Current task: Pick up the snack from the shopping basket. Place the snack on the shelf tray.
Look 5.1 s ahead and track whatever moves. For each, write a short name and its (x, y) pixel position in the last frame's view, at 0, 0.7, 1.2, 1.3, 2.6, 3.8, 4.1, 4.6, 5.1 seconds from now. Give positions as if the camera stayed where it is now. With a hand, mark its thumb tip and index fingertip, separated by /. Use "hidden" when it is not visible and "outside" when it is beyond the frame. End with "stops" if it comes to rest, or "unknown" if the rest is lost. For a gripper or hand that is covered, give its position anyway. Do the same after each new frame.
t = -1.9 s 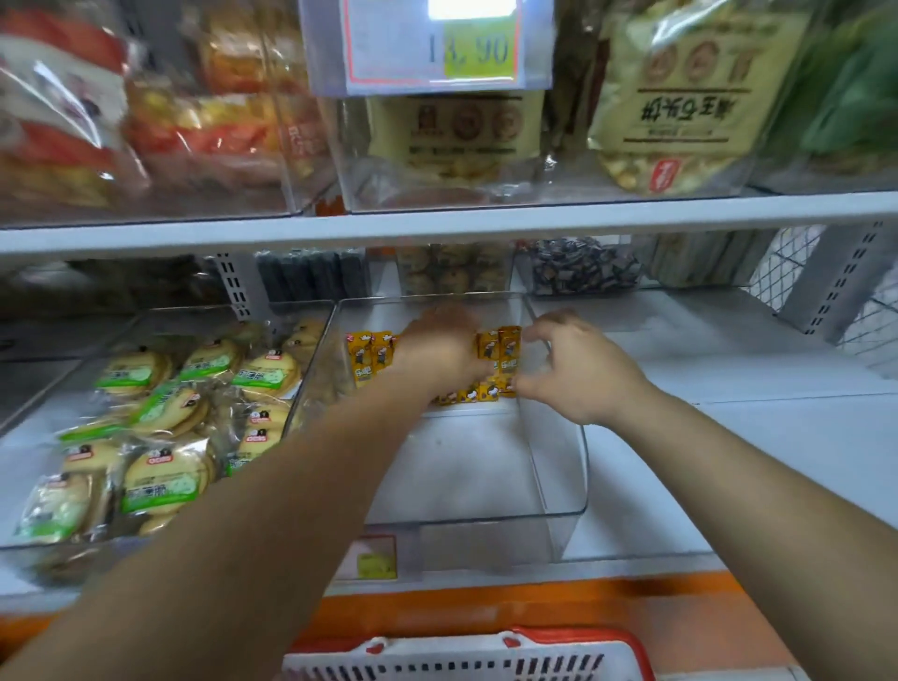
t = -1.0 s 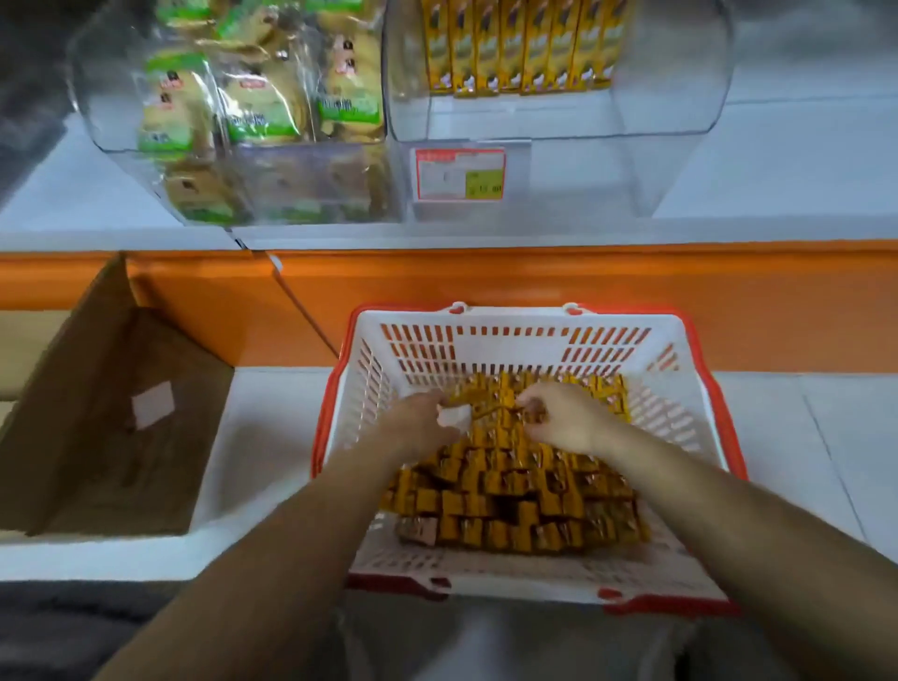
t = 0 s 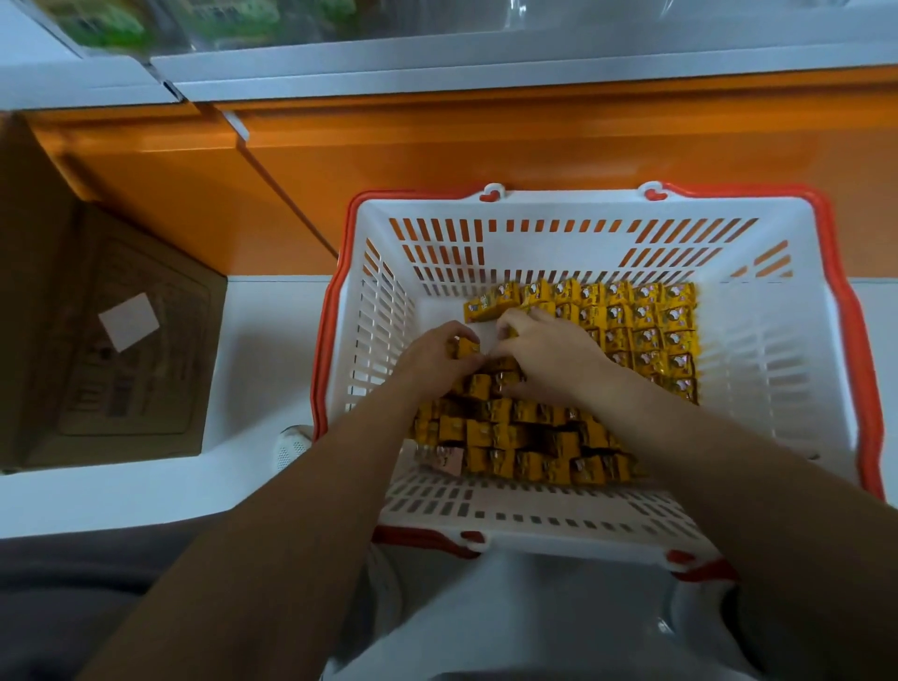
yellow snack packet: hidden (505, 369) (543, 317) (581, 282) outside outside outside outside outside
yellow snack packet: hidden (480, 369) (501, 317) (519, 290) outside outside outside outside hidden
yellow snack packet: hidden hidden (491, 313) (510, 286) outside outside outside outside outside
yellow snack packet: (463, 347) (471, 350) (482, 291) (496, 266) outside outside outside outside outside
left hand: (484, 352)/(475, 339) (485, 392)/(480, 344) (519, 284)/(500, 250) (534, 245)/(511, 230) unknown
right hand: (496, 390)/(480, 354) (492, 386)/(485, 351) (532, 271)/(530, 243) (559, 218)/(534, 231) unknown

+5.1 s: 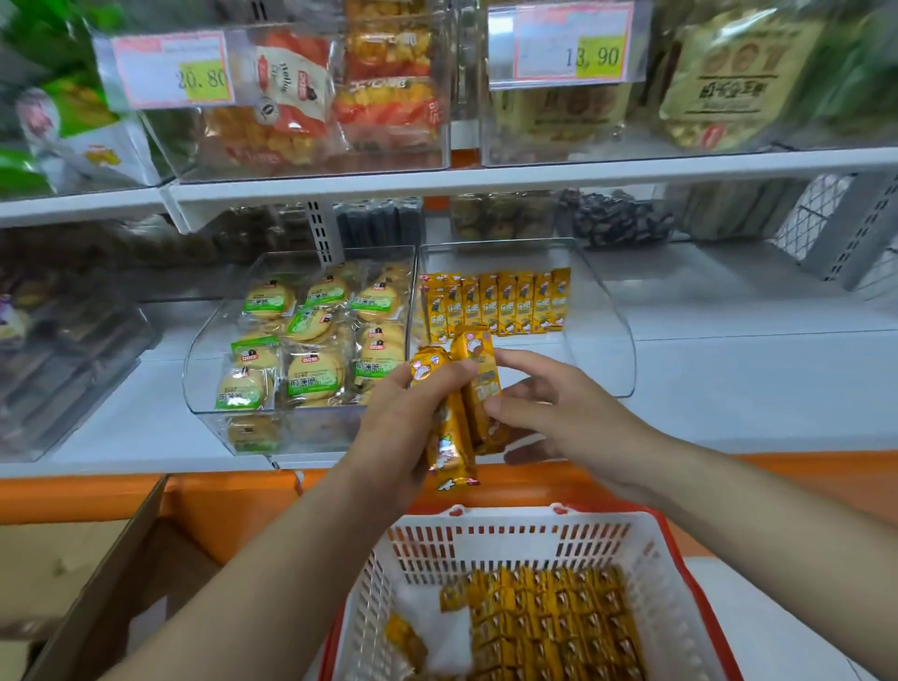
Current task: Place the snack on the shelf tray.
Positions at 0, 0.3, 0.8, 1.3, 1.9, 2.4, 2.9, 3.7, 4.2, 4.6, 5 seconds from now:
yellow snack packet: (481, 388) (475, 382) (474, 309) (463, 319) stops
yellow snack packet: (446, 420) (437, 409) (383, 394) (395, 408) (385, 402) (404, 396) (469, 385) (505, 343) (494, 304) (483, 312) (481, 313)
yellow snack packet: (429, 400) (421, 391) (374, 381) (385, 388) (371, 379) (391, 379) (426, 387) (432, 401) (394, 372) (402, 373) (433, 385)
left hand: (474, 366)/(477, 369) (467, 355)/(450, 348) (404, 353)/(386, 334) (410, 362)/(385, 337) (396, 348)/(378, 333) (424, 344)/(399, 337) (462, 344)/(443, 349) (461, 381)/(440, 358) (396, 354)/(366, 306) (401, 361)/(379, 327) (438, 375)/(424, 334)
right hand: (476, 402)/(480, 350) (467, 395)/(464, 356) (468, 312)/(471, 283) (455, 309)/(464, 279) (459, 323)/(460, 287) (439, 399)/(445, 373) (475, 426)/(461, 396) (509, 329)/(516, 302) (484, 295)/(491, 271) (474, 304)/(484, 280) (490, 359)/(484, 337)

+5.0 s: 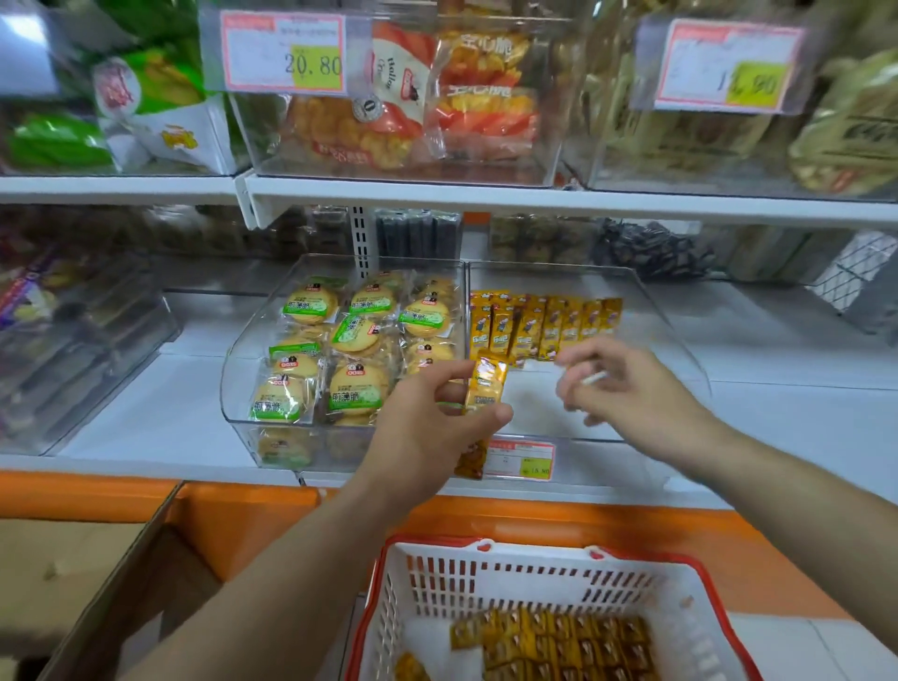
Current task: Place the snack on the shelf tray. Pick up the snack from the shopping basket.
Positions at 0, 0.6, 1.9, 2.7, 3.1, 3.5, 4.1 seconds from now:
yellow snack packet: (481, 411) (539, 408) (545, 333) (535, 339) stops
yellow snack packet: (410, 668) (410, 668) (410, 668) (410, 668) (410, 668) (426, 653) (450, 630)
left hand: (510, 407)/(492, 359) (551, 414)/(527, 383) (507, 429)/(463, 354) (482, 410)/(457, 350) (473, 616)/(462, 593) outside/(417, 648) (478, 652)/(445, 619)
right hand: (559, 392)/(555, 368) (602, 420)/(600, 410) (544, 331)/(549, 298) (555, 355)/(563, 325) (549, 595)/(549, 585) (512, 667)/(506, 619) (506, 669)/(509, 612)

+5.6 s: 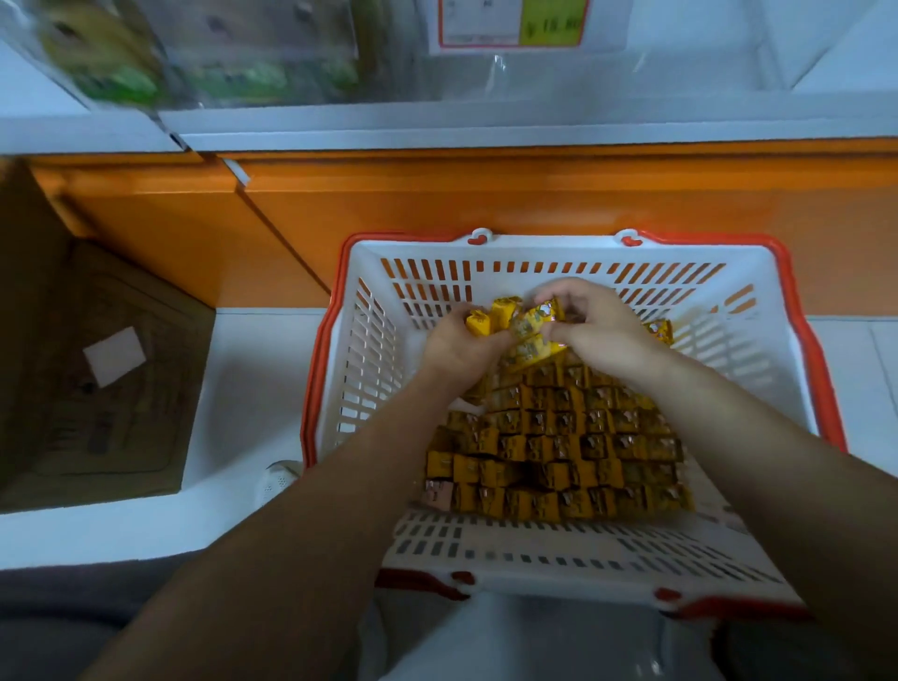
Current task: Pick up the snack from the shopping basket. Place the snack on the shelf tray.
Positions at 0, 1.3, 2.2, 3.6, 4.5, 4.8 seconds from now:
yellow snack packet: (535, 341) outside hidden outside outside outside
yellow snack packet: (508, 326) (730, 22) outside outside outside outside
yellow snack packet: (497, 331) (604, 11) outside outside outside outside
yellow snack packet: (480, 341) (524, 118) outside outside outside outside
left hand: (513, 332)/(490, 311) outside outside outside unknown

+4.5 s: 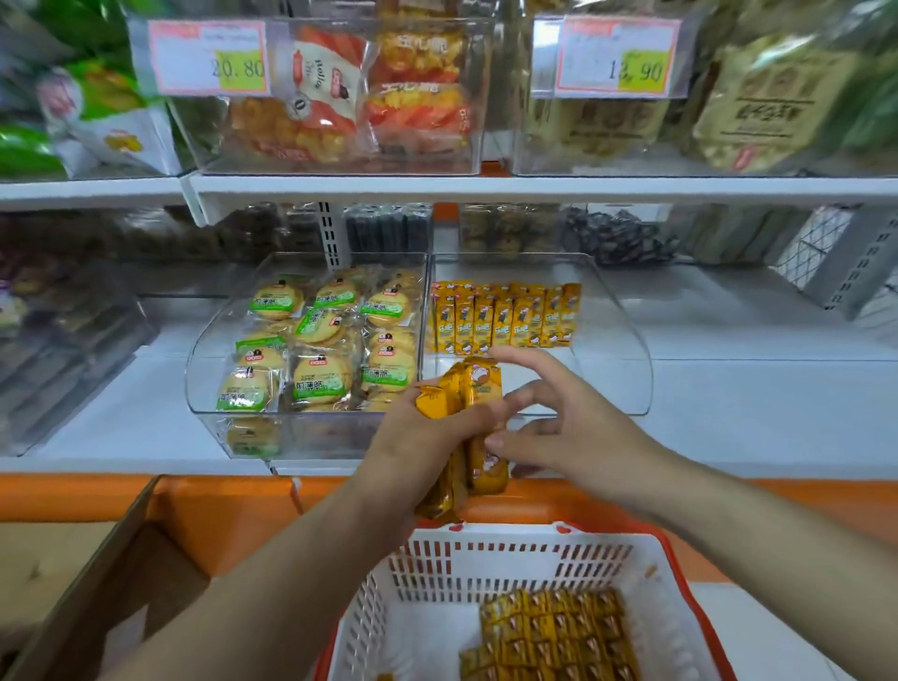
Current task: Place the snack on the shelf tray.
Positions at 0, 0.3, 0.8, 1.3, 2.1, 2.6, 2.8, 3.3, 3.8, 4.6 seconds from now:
yellow snack packet: (484, 425) (521, 413) (573, 366) (564, 321) (542, 325) stops
yellow snack packet: (455, 428) (466, 422) (453, 412) (439, 396) (445, 392) (487, 417) (504, 425) (535, 393) (518, 433) (578, 328)
yellow snack packet: (436, 452) (435, 448) (415, 440) (401, 422) (411, 420) (444, 441) (456, 450) (434, 439) (456, 431) (448, 399)
left hand: (515, 409)/(498, 405) (494, 399)/(485, 407) (468, 404)/(459, 387) (451, 382)/(437, 364) (458, 379)/(437, 354) (502, 405)/(494, 389) (516, 411)/(522, 402) (499, 391)/(473, 354) (512, 394)/(497, 371) (474, 384)/(459, 340)
right hand: (482, 443)/(486, 349) (517, 415)/(510, 392) (569, 367)/(586, 335) (572, 317)/(572, 293) (546, 315)/(553, 286) (510, 402)/(492, 348) (517, 396)/(500, 372) (558, 370)/(550, 361) (511, 458)/(490, 367) (586, 336)/(590, 297)

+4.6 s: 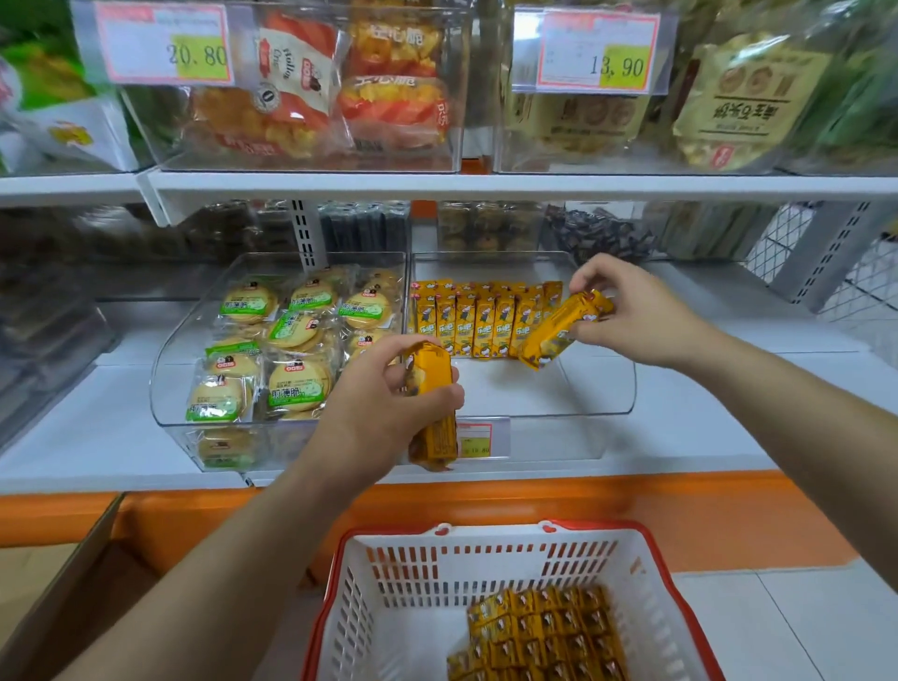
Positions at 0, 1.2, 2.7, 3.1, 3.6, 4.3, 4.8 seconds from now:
yellow snack packet: (432, 404) (488, 410) (601, 334) (551, 311) (538, 318) (544, 330) (544, 330)
left hand: (458, 388)/(442, 343) (520, 400)/(487, 360) (545, 345)/(524, 309) (528, 323)/(527, 281) (512, 316)/(514, 293) (528, 346)/(527, 329) (454, 659)/(447, 633)
right hand: (570, 336)/(573, 296) (534, 363)/(533, 344) (608, 342)/(605, 301) (555, 307)/(540, 281) (539, 315)/(529, 290) (556, 337)/(567, 315) (517, 626)/(514, 614)

